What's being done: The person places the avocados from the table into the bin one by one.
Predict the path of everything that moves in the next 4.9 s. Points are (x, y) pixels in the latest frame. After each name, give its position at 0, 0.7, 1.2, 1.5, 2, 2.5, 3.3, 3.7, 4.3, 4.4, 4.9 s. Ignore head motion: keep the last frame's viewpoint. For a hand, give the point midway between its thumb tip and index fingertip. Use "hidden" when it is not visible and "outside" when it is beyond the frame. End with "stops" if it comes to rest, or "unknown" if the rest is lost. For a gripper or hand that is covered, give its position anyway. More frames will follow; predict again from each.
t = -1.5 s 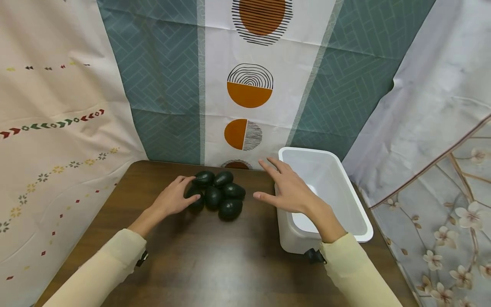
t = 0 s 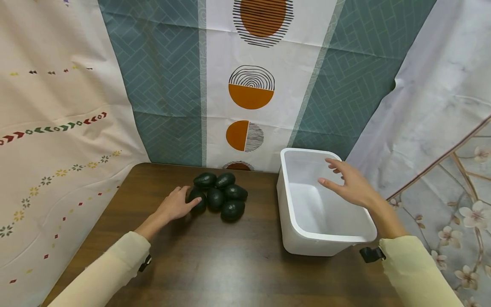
white plastic bin: (323, 202) (323, 202) (323, 202) (323, 202) (323, 203) (309, 195) (302, 192) stops
left hand: (192, 193) (194, 195) (194, 196) (194, 197) (195, 198) (197, 198) (197, 198) (199, 194) (199, 200) stops
right hand: (321, 170) (338, 176) (346, 174) (348, 176) (347, 187) (336, 180) (332, 176) stops

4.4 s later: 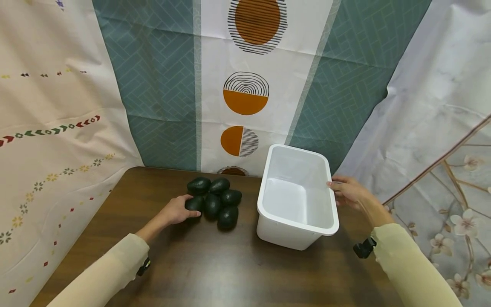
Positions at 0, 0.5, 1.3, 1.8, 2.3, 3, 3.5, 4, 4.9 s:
dark green avocado: (194, 205) (195, 205) (195, 206) (196, 206) (197, 207) (198, 206) (197, 206) (194, 203) (208, 191)
left hand: (193, 206) (194, 207) (193, 209) (195, 209) (195, 209) (195, 209) (195, 208) (193, 206) (209, 194)

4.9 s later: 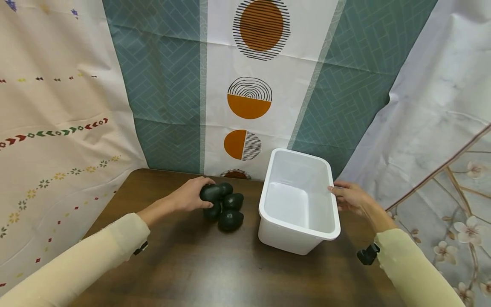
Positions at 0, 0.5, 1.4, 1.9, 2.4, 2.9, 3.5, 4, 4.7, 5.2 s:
dark green avocado: (211, 193) (218, 193) (218, 198) (225, 197) (235, 197) (247, 198) (255, 194) (266, 192) (284, 198) (292, 202)
left hand: (211, 195) (220, 196) (219, 199) (227, 197) (238, 198) (248, 199) (256, 195) (267, 193) (284, 200) (292, 205)

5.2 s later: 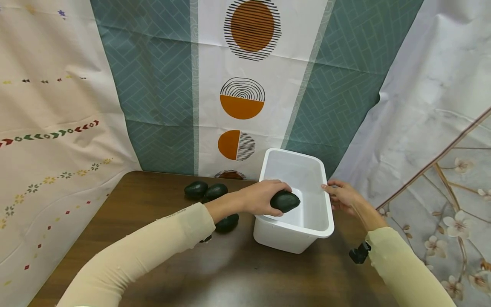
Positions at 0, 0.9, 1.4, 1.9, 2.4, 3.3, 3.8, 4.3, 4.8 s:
dark green avocado: (285, 201) (285, 185) (282, 183) (287, 188) (291, 194) stops
left hand: (285, 204) (286, 186) (283, 182) (283, 183) (282, 185) (269, 185) (257, 183) (249, 184) (241, 185)

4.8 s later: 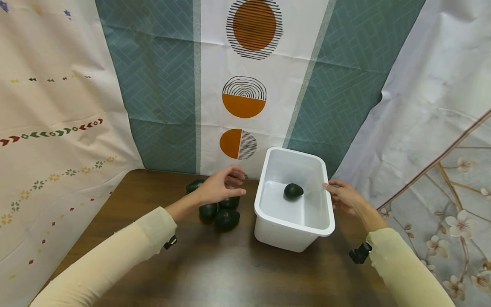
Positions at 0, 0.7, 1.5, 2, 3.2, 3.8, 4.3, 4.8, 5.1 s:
left hand: (243, 183) (231, 187) (217, 192) (206, 193) (203, 185) (202, 184) (203, 185) stops

